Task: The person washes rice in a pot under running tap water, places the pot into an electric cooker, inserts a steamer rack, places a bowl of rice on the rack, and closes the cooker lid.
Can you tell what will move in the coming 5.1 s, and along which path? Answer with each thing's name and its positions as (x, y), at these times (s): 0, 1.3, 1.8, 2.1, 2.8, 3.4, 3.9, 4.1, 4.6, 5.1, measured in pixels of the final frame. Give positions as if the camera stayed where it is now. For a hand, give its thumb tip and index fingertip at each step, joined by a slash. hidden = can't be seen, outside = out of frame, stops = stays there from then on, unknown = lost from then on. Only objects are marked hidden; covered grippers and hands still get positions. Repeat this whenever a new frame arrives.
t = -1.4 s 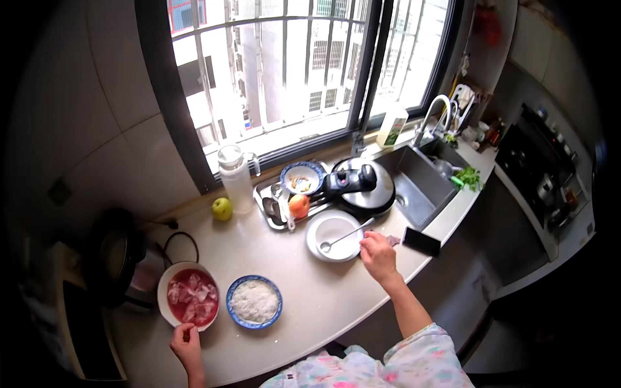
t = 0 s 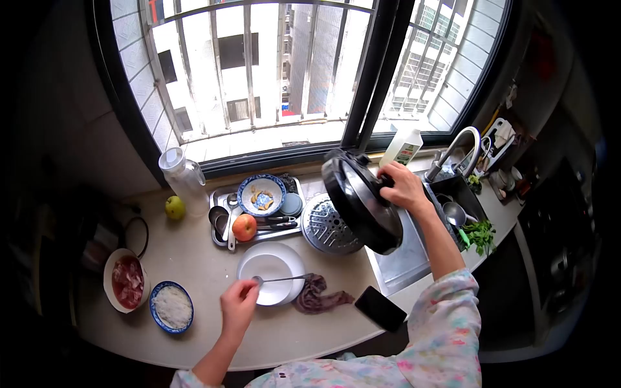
black and silver cooker lid: (363, 201) (338, 226) (326, 224) stops
round perforated metal steamer rack: (332, 225) (230, 229) (157, 286) (129, 285) (62, 239) (68, 229) (77, 230) stops
blue-rimmed bowl of rice: (172, 307) (172, 307) (172, 307) (172, 307) (172, 307) (172, 307) (172, 307) (172, 307) (177, 307) (78, 257)
left hand: (256, 289)/(256, 286) (197, 259)/(195, 251) (146, 322)/(143, 319) (114, 315)/(112, 312) (48, 254)/(48, 249) (58, 247)/(58, 247) (67, 249)/(69, 250) (66, 256)/(63, 248) (165, 319)/(167, 309) (71, 273)/(71, 260)
right hand: (386, 189)/(382, 177) (346, 219)/(348, 209) (324, 230)/(324, 213) (234, 251)/(232, 228) (59, 253)/(58, 234) (66, 222)/(71, 216) (67, 239)/(70, 234) (90, 247)/(91, 238) (193, 299)/(195, 293) (88, 244)/(89, 234)

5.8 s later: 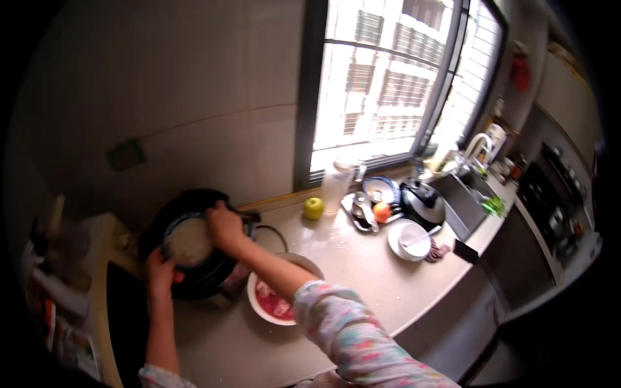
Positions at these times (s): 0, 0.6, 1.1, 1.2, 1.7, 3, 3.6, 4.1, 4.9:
black and silver cooker lid: (423, 204) (423, 204) (423, 204) (422, 203) (439, 191) (185, 237) (184, 239) (195, 233) (195, 233)
white bowl of raw meat: (278, 294) (278, 294) (278, 294) (278, 294) (278, 294) (278, 294) (278, 294) (288, 289) (415, 294)
left hand: (175, 257)/(165, 243) (173, 284)/(158, 272) (320, 296)/(313, 290) (328, 299)/(323, 291) (285, 351)/(278, 346) (211, 365)/(209, 362) (227, 353)/(225, 348) (282, 319)/(263, 303) (389, 320)/(381, 304)
right hand: (213, 220)/(212, 220) (403, 211)/(403, 210) (437, 200)/(430, 191) (435, 199)/(431, 194) (453, 182)/(450, 172) (166, 228)/(172, 210) (166, 233)/(164, 214) (343, 299)/(345, 287) (448, 286)/(448, 278)

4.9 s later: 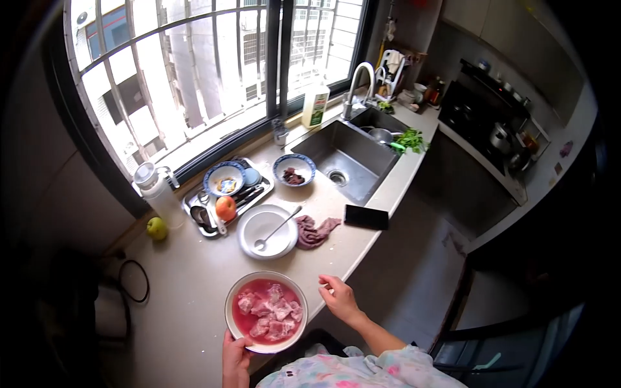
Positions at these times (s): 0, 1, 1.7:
white bowl of raw meat: (267, 311) (359, 209) (345, 206)
black smartphone: (366, 217) (399, 195) (326, 272)
left hand: (250, 342)/(239, 323) (348, 243)/(329, 230) (311, 275)/(324, 270)
right hand: (322, 288)/(322, 276) (405, 210)/(407, 188) (343, 288)/(331, 257)

